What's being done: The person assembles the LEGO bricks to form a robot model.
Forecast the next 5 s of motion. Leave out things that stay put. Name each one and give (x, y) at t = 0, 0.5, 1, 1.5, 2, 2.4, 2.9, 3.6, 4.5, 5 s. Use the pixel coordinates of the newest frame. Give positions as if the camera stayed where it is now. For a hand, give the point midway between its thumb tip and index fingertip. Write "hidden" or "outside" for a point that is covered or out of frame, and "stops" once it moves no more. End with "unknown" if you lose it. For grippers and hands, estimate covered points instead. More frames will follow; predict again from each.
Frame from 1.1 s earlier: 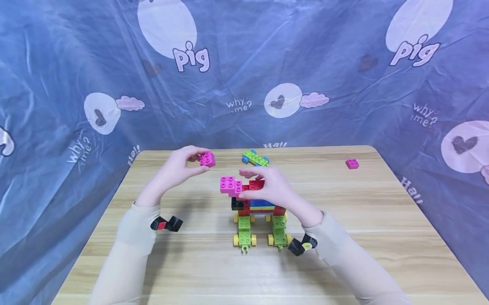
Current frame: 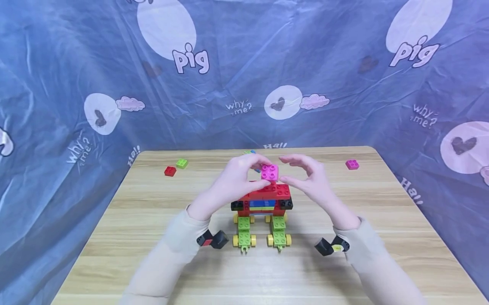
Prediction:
pink square brick: (270, 173) (286, 181) (289, 184) stops
left hand: (275, 174) (292, 182) (296, 183) (297, 183) (293, 188) (289, 192) stops
right hand: (287, 169) (298, 182) (299, 187) (296, 186) stops

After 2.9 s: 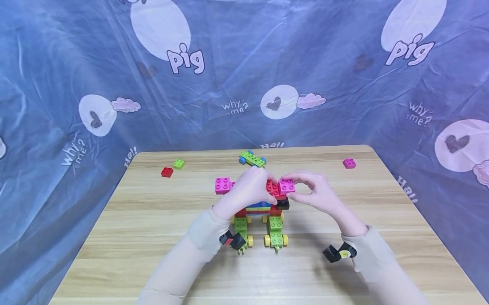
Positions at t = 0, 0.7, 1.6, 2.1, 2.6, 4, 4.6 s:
left hand: (283, 194) (283, 193) (283, 193) (284, 194) (291, 187) stops
right hand: (291, 188) (290, 189) (290, 189) (291, 189) (298, 185) (358, 159) (357, 162)

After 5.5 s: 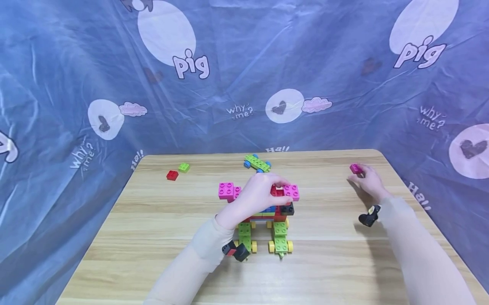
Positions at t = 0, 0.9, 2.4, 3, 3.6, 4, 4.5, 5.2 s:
pink square brick: (356, 169) (353, 173) (351, 168) (327, 160) (309, 168) (304, 179) (300, 185) (299, 187)
right hand: (361, 171) (360, 175) (355, 167) (331, 159) (313, 169) (308, 180) (303, 187) (302, 189)

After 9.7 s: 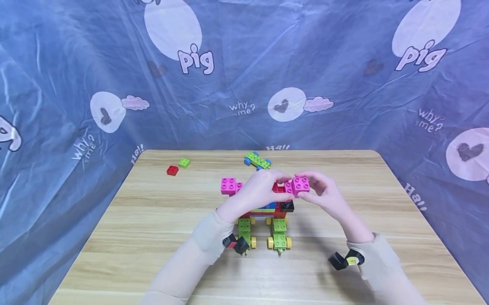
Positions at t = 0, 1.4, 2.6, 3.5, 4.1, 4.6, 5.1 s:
left hand: (299, 188) (220, 162) (177, 170) (176, 170) (177, 173) (176, 173) (183, 170)
right hand: (303, 187) (293, 196) stops

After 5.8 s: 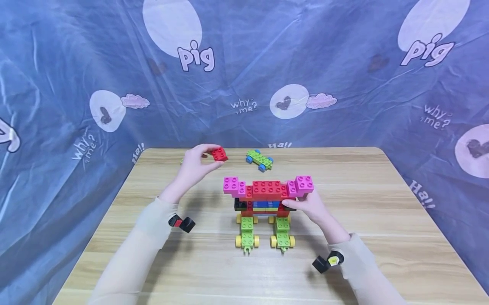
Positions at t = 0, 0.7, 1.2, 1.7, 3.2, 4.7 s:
red square brick: (219, 154) (261, 173) (268, 183) stops
left hand: (224, 155) (269, 174) (276, 186) stops
right hand: (288, 193) (287, 194) (286, 195) (287, 194) (287, 194) (301, 182)

